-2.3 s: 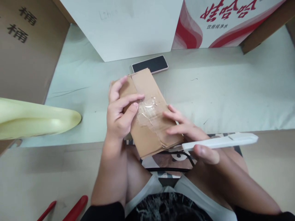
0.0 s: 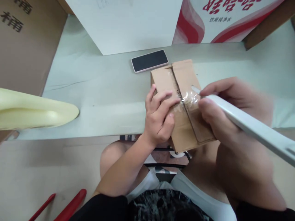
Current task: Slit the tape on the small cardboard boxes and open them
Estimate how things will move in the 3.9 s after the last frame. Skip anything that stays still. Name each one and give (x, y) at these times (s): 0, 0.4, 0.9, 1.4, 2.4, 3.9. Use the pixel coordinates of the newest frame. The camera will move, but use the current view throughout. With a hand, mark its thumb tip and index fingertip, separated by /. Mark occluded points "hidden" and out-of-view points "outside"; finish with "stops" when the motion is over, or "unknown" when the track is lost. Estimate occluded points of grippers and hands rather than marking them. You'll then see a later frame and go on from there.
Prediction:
small taped cardboard box: (183, 106) (179, 107) (179, 106) (178, 106) stops
white utility knife: hidden (238, 122) (235, 117) (234, 117) (235, 123) (236, 131)

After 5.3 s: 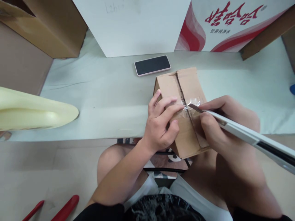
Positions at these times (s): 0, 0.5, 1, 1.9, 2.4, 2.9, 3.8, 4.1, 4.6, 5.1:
white utility knife: (244, 134) (244, 138) (244, 140) (243, 138) (244, 137) (249, 142) (254, 141) (250, 142) (251, 137) (251, 137)
right hand: (203, 116)/(199, 114) (199, 116)/(196, 116) (202, 117)/(198, 119) (205, 124)/(202, 128) (207, 126)/(209, 133) (208, 128)/(209, 137) (209, 124)/(207, 127) (204, 122)/(202, 124) (207, 124)/(207, 128) (203, 121)/(203, 123)

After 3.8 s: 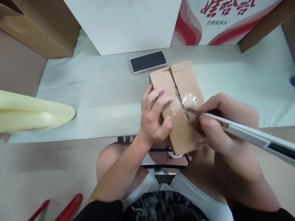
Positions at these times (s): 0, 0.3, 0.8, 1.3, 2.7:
white utility knife: (247, 133) (243, 135) (244, 130) (244, 130) (232, 128)
left hand: (171, 119)/(173, 103) (171, 118)/(176, 102) (171, 118)/(175, 105) (170, 119)/(173, 105) (167, 117)/(182, 108)
right hand: (203, 118)/(201, 122) (198, 116)/(196, 119) (201, 119)/(200, 123) (197, 116)/(197, 118) (194, 101)/(193, 102)

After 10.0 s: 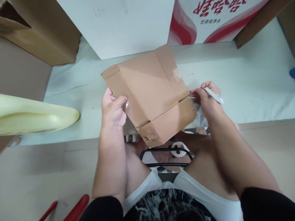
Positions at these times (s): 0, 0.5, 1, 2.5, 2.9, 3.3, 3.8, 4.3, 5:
small taped cardboard box: (150, 95) (139, 71) (138, 56) (261, 41) (273, 26) (286, 10) stops
white utility knife: (213, 95) (214, 99) (210, 101) outside outside outside (286, 79) (213, 88) (24, 67)
narrow cardboard box with tabbed flaps: (46, 33) (46, 33) (46, 33) (46, 33) (46, 33) (46, 33) (46, 33) (46, 33) (34, 57)
left hand: (129, 99)/(120, 87) (115, 91)/(104, 78) (122, 83)/(106, 69) (106, 81)/(122, 87) (115, 76)/(134, 94) (126, 79)/(137, 93) (114, 89)/(114, 89) (112, 91)/(99, 90) (90, 88)/(85, 95)
right hand: (194, 90)/(202, 88) (191, 87)/(186, 89) (186, 89)/(188, 90) (255, 107)/(254, 120) unknown

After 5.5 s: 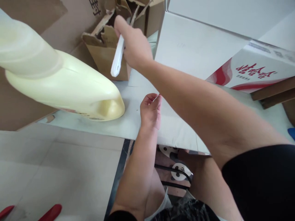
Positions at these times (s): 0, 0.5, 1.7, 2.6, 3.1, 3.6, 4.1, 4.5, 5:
white utility knife: (118, 55) (216, 66) (272, 134) (242, 135) (246, 138) (267, 141) (239, 126) (286, 143) (274, 142)
narrow cardboard box with tabbed flaps: (110, 50) (169, 64) (236, 102) (244, 103) (243, 103) (237, 110) (213, 109) (202, 89) (229, 121)
left hand: (162, 96)/(156, 98) (167, 81)/(159, 103) (184, 92)/(178, 82) (201, 105)/(188, 92) (200, 102)/(186, 80) (198, 102)/(194, 87) (187, 100)/(189, 93) (171, 92)/(177, 103) (194, 116)/(185, 112)
right hand: (125, 41)/(121, 43) (204, 56)/(217, 55) (269, 112)/(259, 116) (226, 128)/(234, 123) (229, 125)/(240, 127) (251, 126)/(251, 123) (227, 115)/(228, 116) (276, 129)/(248, 118) (261, 128)/(252, 121)

